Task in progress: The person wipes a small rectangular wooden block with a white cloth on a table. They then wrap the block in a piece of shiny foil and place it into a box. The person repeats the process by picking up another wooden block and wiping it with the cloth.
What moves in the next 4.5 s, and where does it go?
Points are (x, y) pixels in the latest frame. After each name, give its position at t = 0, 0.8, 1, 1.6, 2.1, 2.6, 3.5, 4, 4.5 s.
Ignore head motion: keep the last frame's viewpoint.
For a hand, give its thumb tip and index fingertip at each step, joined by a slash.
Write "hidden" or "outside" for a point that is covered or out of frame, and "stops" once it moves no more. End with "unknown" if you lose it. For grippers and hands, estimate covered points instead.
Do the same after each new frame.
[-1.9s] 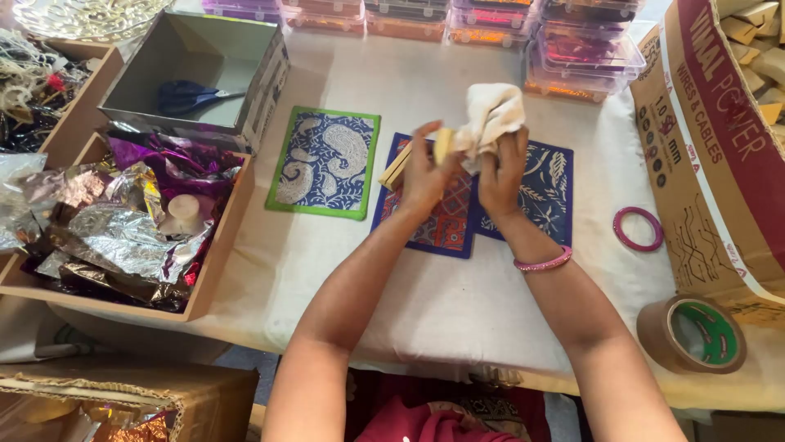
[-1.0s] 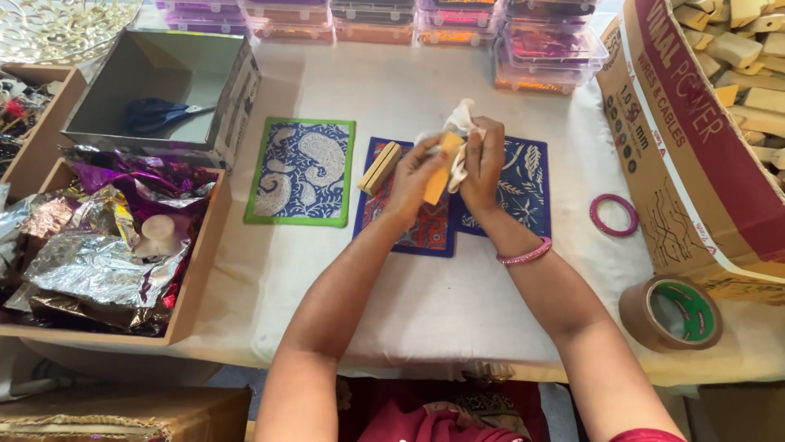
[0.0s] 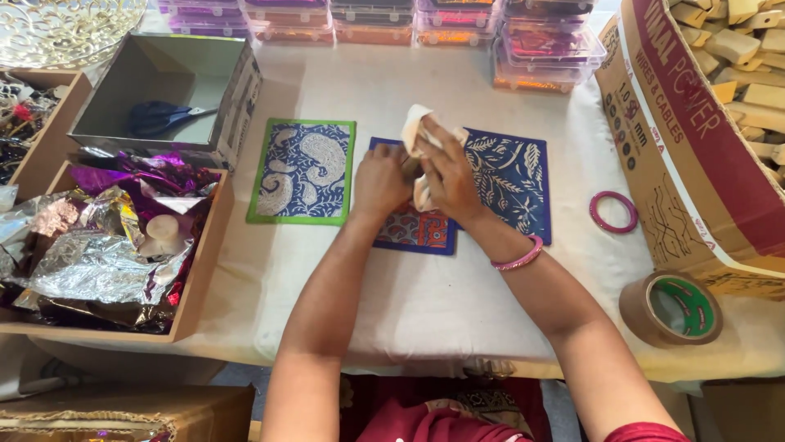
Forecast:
white cloth: (420, 133) (448, 113) (392, 143) (491, 131) (410, 136) (405, 143) (429, 122) (405, 144) (427, 139)
stack of small wooden blocks: (393, 172) (431, 175) (373, 125) (446, 168) (386, 125) (389, 123) (404, 123) (411, 123) (385, 130)
left hand: (408, 171)/(401, 149) (437, 149)/(444, 135) (367, 131)/(377, 110) (456, 190)/(435, 145) (384, 138)/(406, 133) (381, 132)/(398, 118) (433, 169)/(435, 143) (389, 144)/(403, 135) (392, 139)/(380, 119)
right hand: (423, 157)/(416, 137) (450, 143)/(456, 112) (401, 187)/(389, 164) (524, 120)/(520, 112) (397, 183)/(393, 153) (404, 187)/(389, 175) (425, 155)/(425, 133) (402, 178)/(404, 141) (405, 173)/(405, 141)

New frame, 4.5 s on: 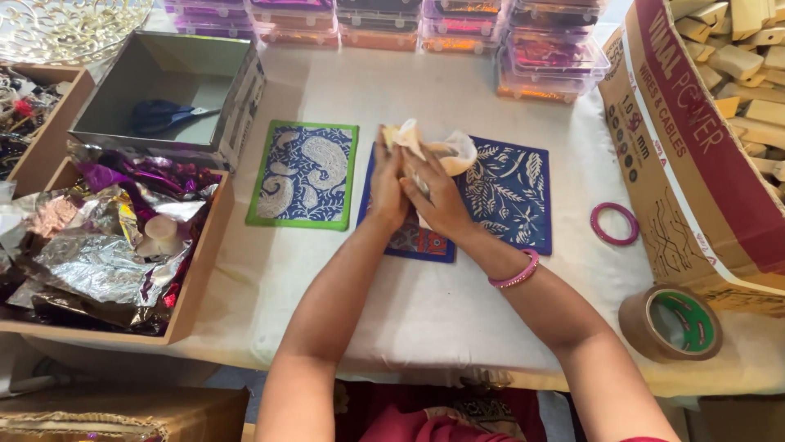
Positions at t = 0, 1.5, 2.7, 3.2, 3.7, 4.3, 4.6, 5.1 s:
white cloth: (429, 146) (408, 169) (457, 142) (433, 161) (408, 139) (429, 133) (461, 149) (451, 138)
stack of small wooden blocks: (389, 136) hidden (442, 175) (404, 145) hidden hidden hidden (419, 140)
left hand: (394, 145)/(383, 125) (419, 158)/(432, 145) (441, 165)/(440, 138) (406, 144)/(372, 116) (421, 177)/(414, 160) (425, 185)/(419, 158) (424, 181)/(397, 118) (421, 148)/(409, 129)
right hand: (407, 179)/(408, 148) (420, 173)/(425, 137) (442, 145)/(453, 125) (422, 169)/(433, 148) (428, 171)/(416, 160) (437, 171)/(429, 149) (435, 179)/(428, 174) (460, 165)/(448, 144)

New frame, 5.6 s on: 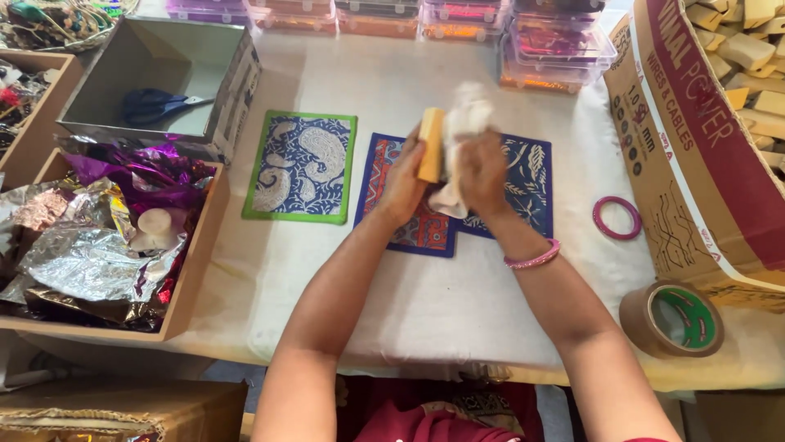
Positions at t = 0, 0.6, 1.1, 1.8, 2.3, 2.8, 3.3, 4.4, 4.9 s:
white cloth: (464, 133) (424, 144) (467, 136) (429, 160) (473, 98) (472, 119) (422, 138) (415, 135) (446, 140)
stack of small wooden blocks: (430, 145) (388, 126) (444, 181) (415, 128) (444, 170) (467, 158) (392, 135) hidden (431, 176)
left hand: (419, 141)/(428, 121) (383, 130)/(378, 104) (444, 160)/(460, 141) (414, 139)/(402, 111) (447, 163)/(449, 145) (462, 165)/(462, 131) (386, 129)/(382, 107) (415, 150)/(420, 134) (438, 187)/(424, 158)
right hand: (476, 137)/(470, 132) (412, 175)/(416, 150) (465, 139)/(477, 120) (419, 163)/(435, 138) (458, 144)/(466, 115) (504, 127)/(472, 122) (414, 176)/(418, 146) (410, 167)/(410, 135) (436, 160)/(446, 155)

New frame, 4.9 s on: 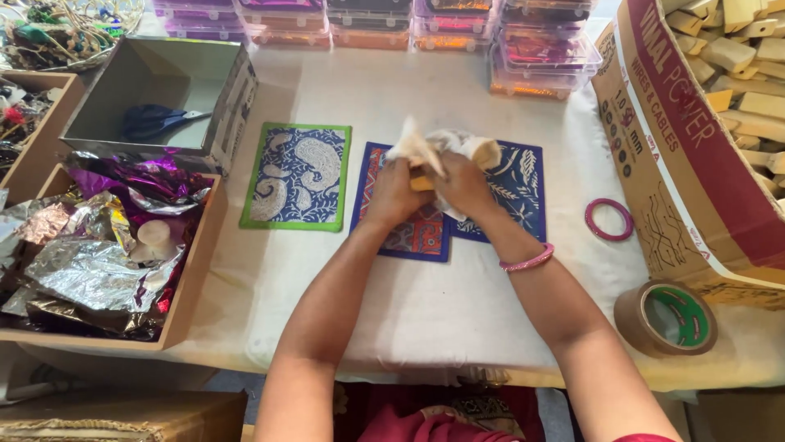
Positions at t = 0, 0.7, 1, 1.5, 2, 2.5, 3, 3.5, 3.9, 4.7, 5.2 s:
white cloth: (435, 147) (398, 162) (443, 131) (397, 161) (412, 171) (419, 170) (436, 172) (410, 169) (449, 139) (454, 166) (444, 162)
stack of small wooden blocks: (422, 183) (426, 189) (429, 192) (401, 174) (371, 153) (414, 137) (407, 138) (399, 139) hidden hidden (426, 165)
left hand: (429, 194)/(415, 166) (394, 151)/(389, 132) (425, 155)/(435, 148) (382, 147)/(389, 129) (359, 135)/(357, 113) (396, 149)/(423, 144) (409, 151)/(431, 149) (381, 141)/(407, 138) (437, 189)/(439, 154) (437, 188)/(435, 172) (426, 187)/(435, 157)
right hand: (426, 167)/(436, 162) (408, 190)/(403, 168) (439, 162)/(453, 128) (397, 194)/(393, 158) (399, 201)/(398, 189) (403, 199)/(395, 161) (413, 171)/(422, 133) (400, 201)/(394, 155) (425, 178)/(418, 163) (452, 151)/(455, 128) (448, 152)/(442, 140)

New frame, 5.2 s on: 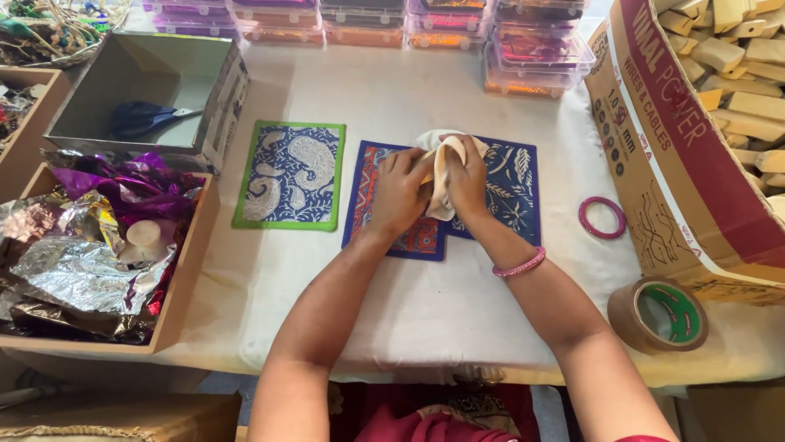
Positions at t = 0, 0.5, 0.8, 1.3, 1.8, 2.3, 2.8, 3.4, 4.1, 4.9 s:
white cloth: (443, 162) (439, 154) (435, 162) (449, 153) (431, 173) (449, 139) (417, 149) (422, 144) (456, 144) (455, 141)
stack of small wooden blocks: (424, 165) (428, 174) (422, 137) (427, 168) (395, 140) (391, 131) (388, 123) (401, 145) (417, 172) (418, 173)
left hand: (425, 187)/(434, 157) (420, 171)/(423, 132) (427, 157)/(419, 121) (429, 158)/(433, 134) (396, 140)/(374, 115) (397, 152)/(419, 149) (375, 147)/(395, 141) (389, 144)/(410, 138) (427, 193)/(397, 125) (432, 189)/(388, 119)
right hand: (447, 152)/(441, 140) (440, 167)/(440, 127) (426, 167)/(440, 126) (439, 153)/(454, 119) (418, 176)/(429, 144) (410, 183)/(401, 155) (398, 204)/(381, 181) (400, 193)/(407, 147) (433, 181)/(435, 148) (428, 170)/(427, 150)

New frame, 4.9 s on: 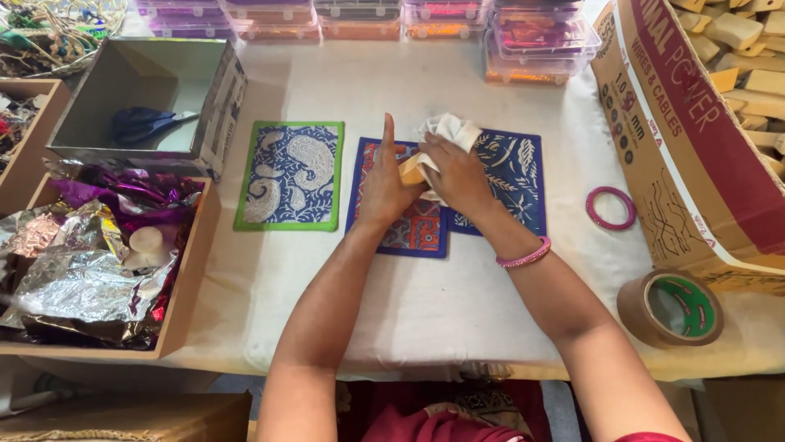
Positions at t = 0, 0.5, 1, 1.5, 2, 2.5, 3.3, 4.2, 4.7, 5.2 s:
white cloth: (449, 135) (433, 137) (446, 140) (433, 139) (428, 137) (438, 139) (444, 151) (433, 147) (424, 145) (448, 133)
stack of small wooden blocks: (412, 169) (419, 168) (427, 167) (423, 166) (409, 181) (421, 183) (409, 186) hidden hidden hidden
left hand: (428, 186)/(379, 116) (409, 177)/(376, 118) (438, 179)/(391, 120) (424, 162)/(417, 145) (400, 152)/(414, 140) (410, 156)/(425, 145) (409, 153)/(423, 137) (409, 196)/(385, 122) (406, 185)/(384, 115) (433, 190)/(425, 163)
right hand: (423, 166)/(421, 145) (415, 181)/(403, 160) (466, 136)/(459, 127) (433, 140)/(439, 127) (415, 166)/(416, 128) (425, 157)/(427, 130) (423, 174)/(415, 147) (415, 180)/(405, 153) (408, 189)/(397, 166) (427, 165)/(424, 140)

